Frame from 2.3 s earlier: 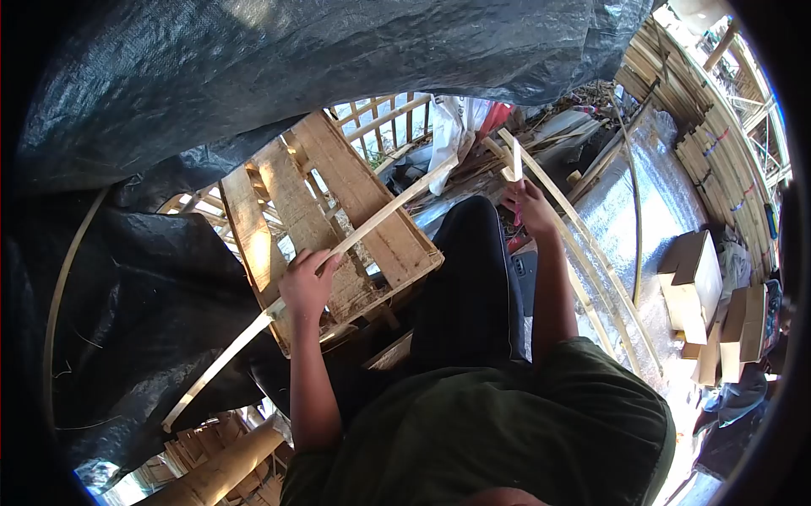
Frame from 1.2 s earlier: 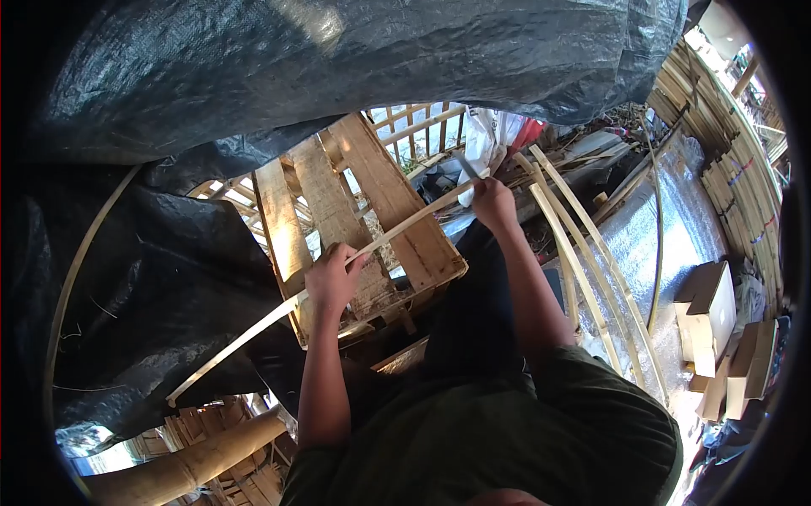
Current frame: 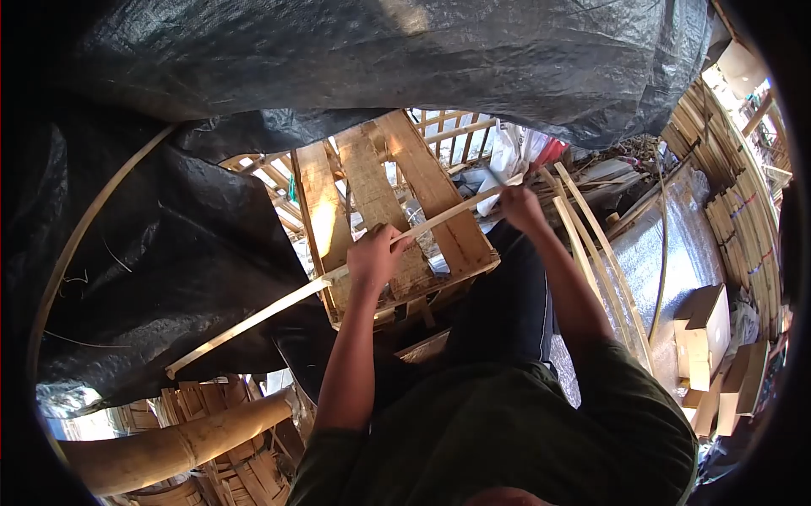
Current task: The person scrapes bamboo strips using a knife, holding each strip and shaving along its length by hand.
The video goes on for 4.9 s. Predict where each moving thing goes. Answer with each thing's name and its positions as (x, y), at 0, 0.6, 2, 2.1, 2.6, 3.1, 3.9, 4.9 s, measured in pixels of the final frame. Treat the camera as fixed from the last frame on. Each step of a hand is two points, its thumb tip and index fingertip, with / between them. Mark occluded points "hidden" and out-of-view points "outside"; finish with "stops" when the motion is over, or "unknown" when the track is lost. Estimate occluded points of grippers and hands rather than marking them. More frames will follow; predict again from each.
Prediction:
long bamboo strip: (379, 249) (395, 240) (368, 251) (370, 251) stops

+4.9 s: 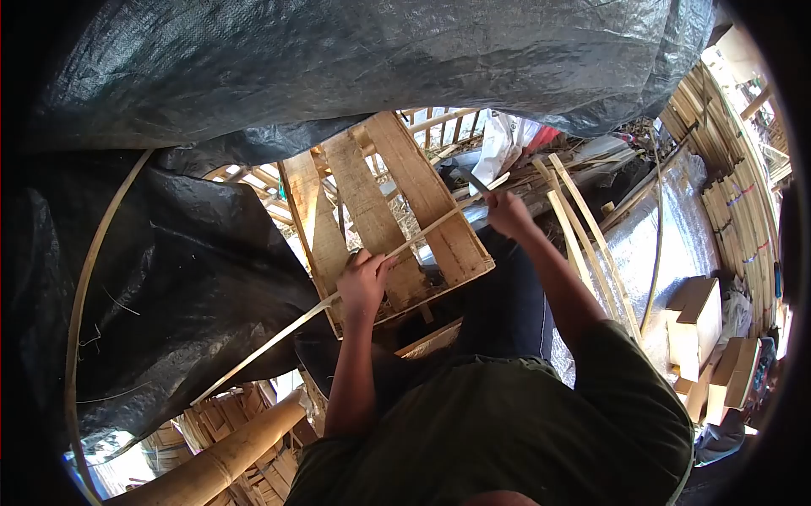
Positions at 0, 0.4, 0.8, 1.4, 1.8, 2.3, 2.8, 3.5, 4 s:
knife with pink handle: (484, 191) (492, 183) (471, 193) (497, 187) (490, 193) (469, 202) (500, 183) (462, 208) (499, 182)
right hand: (488, 192)/(492, 201) (492, 189)/(493, 200) (475, 198)/(479, 208) (500, 190)/(505, 197) (491, 196)/(493, 212) (480, 204)/(486, 212) (495, 194)/(500, 203) (466, 210)/(471, 217) (498, 187)/(499, 193)

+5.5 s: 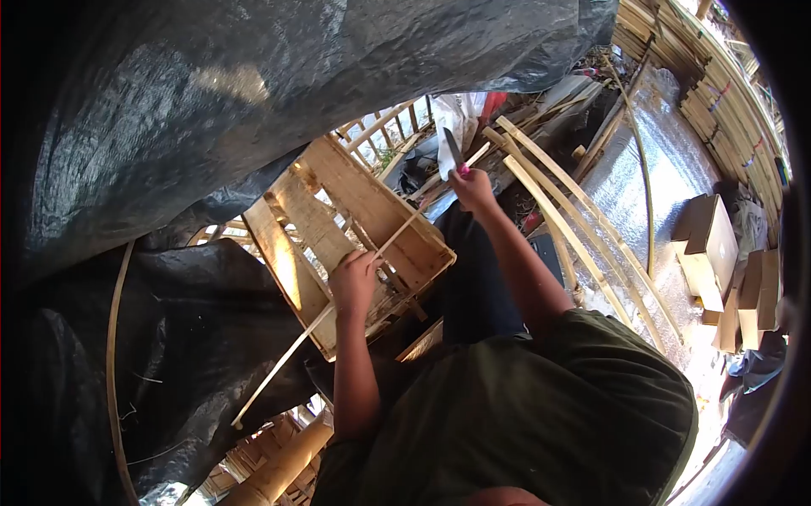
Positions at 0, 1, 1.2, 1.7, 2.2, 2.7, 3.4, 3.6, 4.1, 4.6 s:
long bamboo strip: (362, 271) (359, 268) (357, 269) (359, 270) (358, 269) (354, 273) (350, 284) stops
knife with pink handle: (459, 161) (454, 161) (429, 187) (443, 169) (449, 157) (458, 154) (445, 167) (458, 152) (442, 164) (449, 159)
right hand: (447, 169)/(454, 185) (457, 165)/(463, 181) (439, 187)/(448, 199) (451, 169)/(458, 183) (455, 162)/(458, 182) (458, 157)/(467, 167) (446, 172)/(455, 190) (459, 159)/(468, 172) (443, 165)/(452, 178) (452, 162)/(455, 174)

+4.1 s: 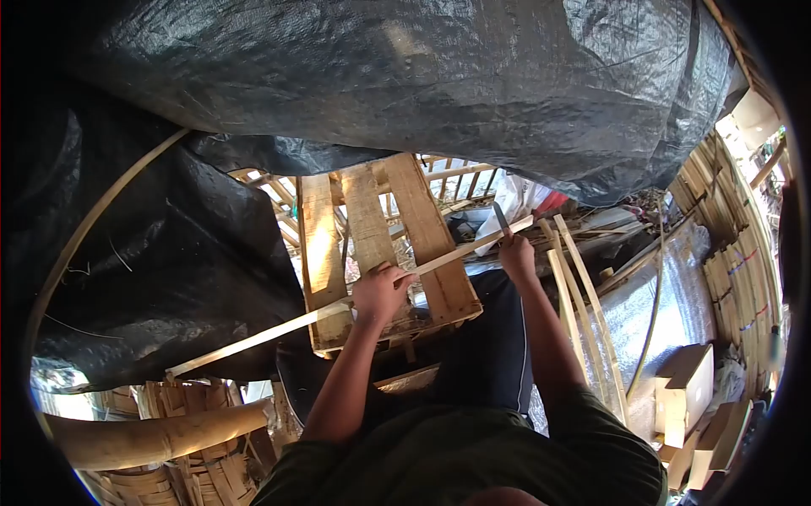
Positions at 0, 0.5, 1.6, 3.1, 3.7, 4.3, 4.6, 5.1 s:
knife with pink handle: (506, 228) (513, 227) (486, 237) (490, 233) (463, 252) (518, 225) (508, 226) (501, 226)
right hand: (507, 229)/(507, 244) (515, 230)/(511, 243) (489, 241)/(488, 255) (491, 235)/(495, 250) (471, 252)/(473, 252) (510, 231)/(511, 239) stops

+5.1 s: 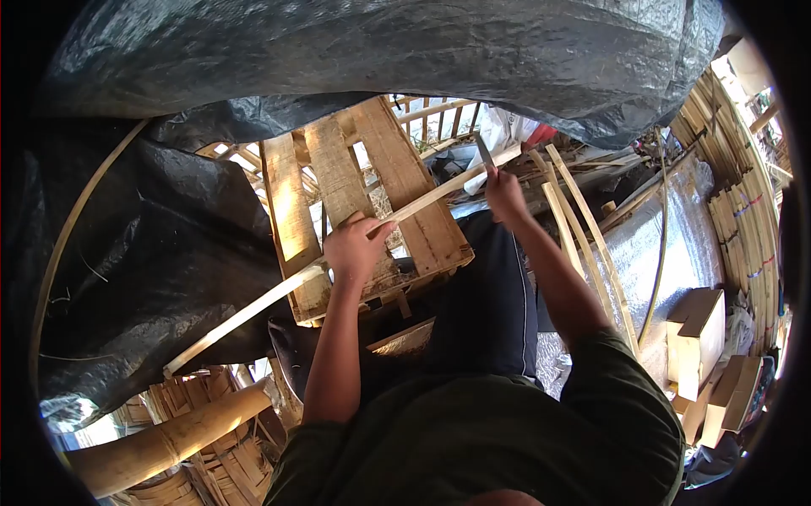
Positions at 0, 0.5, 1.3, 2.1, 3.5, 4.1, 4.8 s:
long bamboo strip: (361, 240) (365, 239) (370, 233) (368, 236) (360, 242) (329, 268) (322, 259)
knife with pink handle: (488, 161) (469, 175) (532, 156) (473, 174) (480, 183) (460, 195) (440, 180)
left hand: (394, 224)/(377, 223) (394, 222)/(378, 222) (395, 222)/(380, 224) (396, 223)/(383, 222) (396, 225)/(382, 225) (338, 264)/(336, 260) (328, 255)/(332, 245)
right hand: (496, 161)/(497, 179) (488, 172)/(486, 190) (506, 169)/(503, 184) (490, 173)/(489, 194) (488, 194)/(483, 196) (465, 199)/(465, 199) (450, 187)/(449, 182)

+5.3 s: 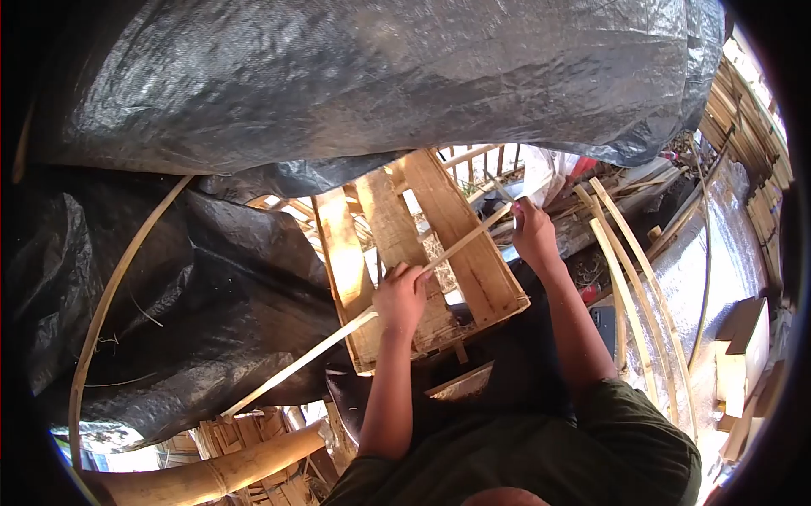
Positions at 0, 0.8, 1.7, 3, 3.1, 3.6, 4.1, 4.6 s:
knife with pink handle: (513, 205) (488, 210) (528, 182) (510, 200) (486, 220) (492, 205) (492, 212) (475, 214)
right hand: (515, 209)/(516, 209) (494, 219)/(502, 215) (529, 195)/(532, 202) (503, 211)/(514, 219) (487, 221)/(497, 230) (492, 206)/(506, 213) (491, 209)/(500, 215) (481, 211)/(493, 221)

